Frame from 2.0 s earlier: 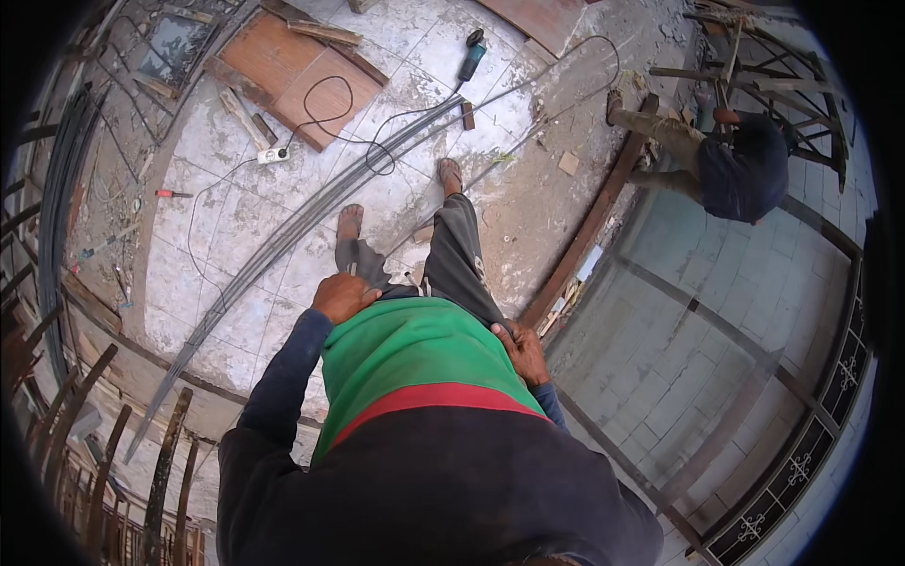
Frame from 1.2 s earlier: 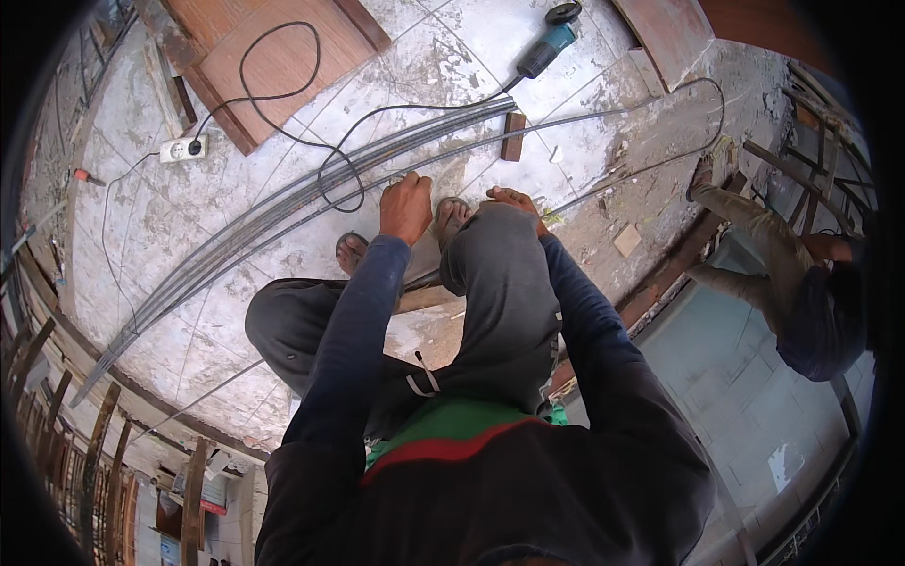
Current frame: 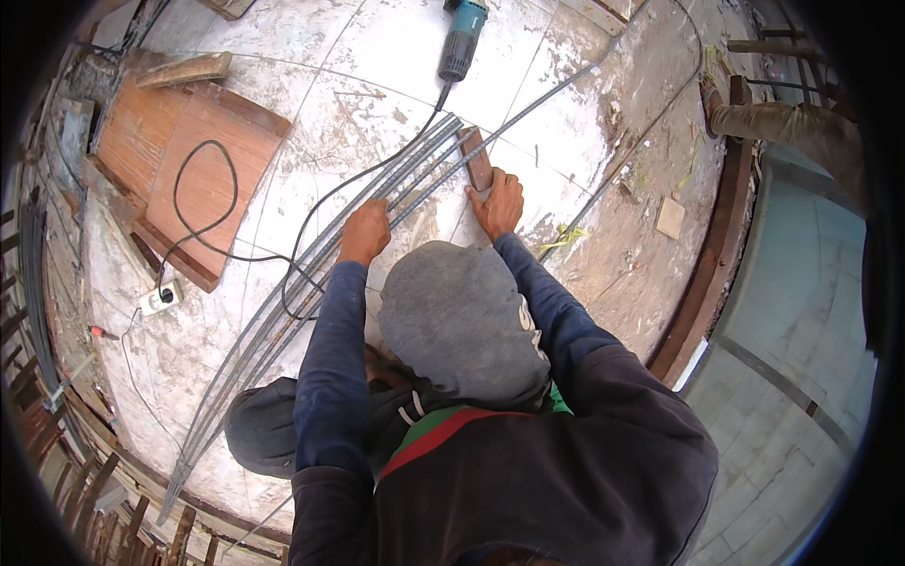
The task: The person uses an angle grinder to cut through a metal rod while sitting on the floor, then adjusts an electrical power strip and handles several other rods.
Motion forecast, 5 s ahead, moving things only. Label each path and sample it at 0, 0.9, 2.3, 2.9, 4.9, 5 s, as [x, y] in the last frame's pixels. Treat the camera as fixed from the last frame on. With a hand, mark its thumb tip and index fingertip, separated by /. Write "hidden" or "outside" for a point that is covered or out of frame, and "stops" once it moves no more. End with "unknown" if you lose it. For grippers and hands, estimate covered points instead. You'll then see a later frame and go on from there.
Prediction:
long bent steel rebar rod: [441, 177] [448, 175] [454, 177] [444, 179] [464, 173] [464, 173]
small white chalk piece: [542, 153] [542, 153] [514, 139] [506, 136] [501, 148] [502, 148]
left hand: [388, 215]/[386, 207] [397, 225]/[394, 215] [409, 222]/[406, 205] [407, 221]/[403, 206] [446, 193]/[428, 200] [447, 194]/[429, 200]
right hand: [470, 189]/[496, 173] [494, 176]/[506, 160] [516, 146]/[519, 134] [504, 137]/[511, 129] [505, 152]/[504, 144] [505, 152]/[504, 144]

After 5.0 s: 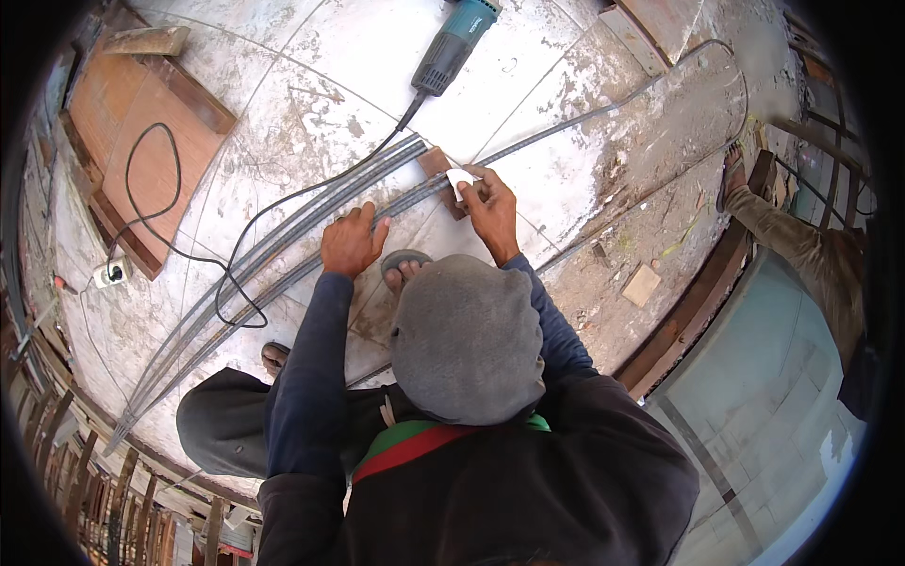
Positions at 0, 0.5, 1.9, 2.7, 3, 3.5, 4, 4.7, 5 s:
teal angle grinder: [455, 44] [455, 44] [423, 17] [583, 204] [586, 220] [594, 202] [571, 175] [530, 172] [538, 147]
long bent steel rebar rod: [410, 200] [410, 197] [383, 209] [383, 209] [383, 209] [383, 209] [383, 209] [361, 240] [315, 293]
black power cord: [226, 267] [226, 267] [226, 267] [226, 267] [226, 267] [226, 267] [226, 267] [226, 267] [267, 309]
left hand: [387, 218]/[368, 221] [388, 216]/[366, 219] [372, 179]/[288, 152] [532, 284]/[540, 237] [526, 293]/[541, 276] [532, 278]/[542, 270] [533, 252]/[514, 231] [383, 221]/[371, 215] [372, 254]/[353, 258]
right hand: [463, 183]/[466, 170] [465, 191]/[470, 176] [418, 21]/[410, 18] [626, 222]/[569, 181] [630, 239]/[576, 193] [643, 238]/[578, 195] [544, 174]/[590, 179] [517, 215]/[551, 159] [520, 186]/[557, 122]

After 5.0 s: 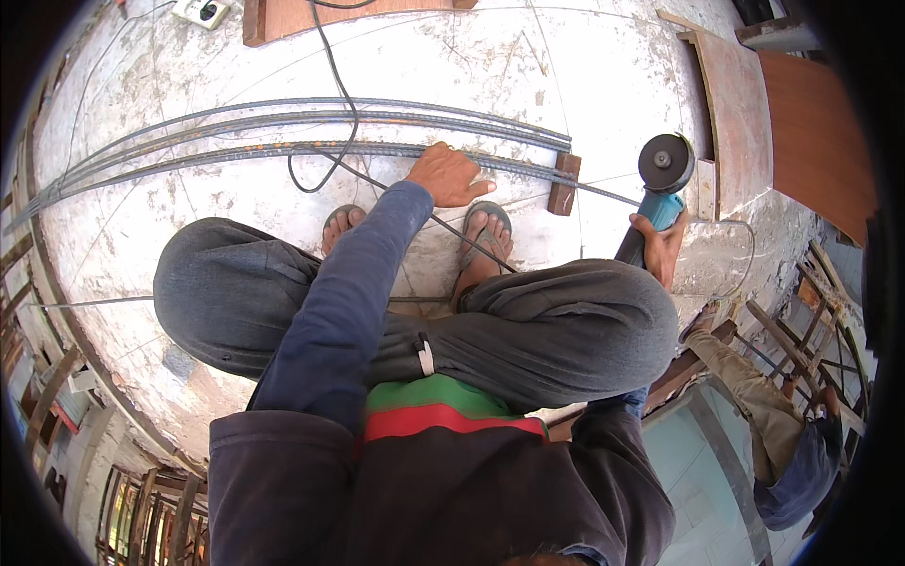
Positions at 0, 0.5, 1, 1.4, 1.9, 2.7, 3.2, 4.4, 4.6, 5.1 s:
teal angle grinder: [656, 205] [670, 186] [647, 182] [620, 228] [604, 227] [603, 224] [606, 227] [605, 223] [609, 229] [619, 235]
long bent steel rebar rod: [506, 166] [506, 166] [506, 166] [528, 170] [525, 169] [522, 169] [524, 168] [514, 166] [520, 168] [529, 170]
black power cord: [339, 161] [333, 153] [340, 117] [321, 138] stops
left hand: [494, 187]/[460, 181] [462, 206]/[412, 194] [508, 221]/[476, 220] [503, 169]/[502, 145] [501, 162]/[481, 157] [506, 170]/[475, 163] [515, 168]/[483, 163] [495, 171]/[465, 165] [499, 172]/[470, 165] [503, 173]/[475, 166]
right hand: [639, 218]/[671, 200] [653, 191]/[681, 178] [628, 194]/[668, 177] [599, 250]/[637, 221] [588, 256]/[624, 221] [588, 253]/[624, 215] [588, 252]/[630, 217] [590, 254]/[630, 216] [592, 254]/[631, 219] [597, 253]/[636, 219]

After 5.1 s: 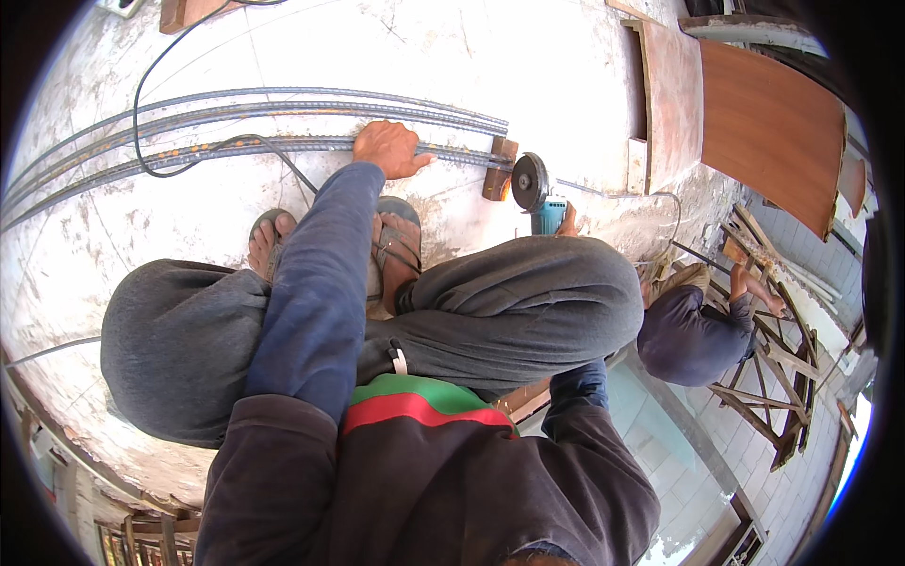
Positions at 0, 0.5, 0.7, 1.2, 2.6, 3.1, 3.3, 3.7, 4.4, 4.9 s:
teal angle grinder: [546, 208] [537, 201] [537, 189] [537, 191] stops

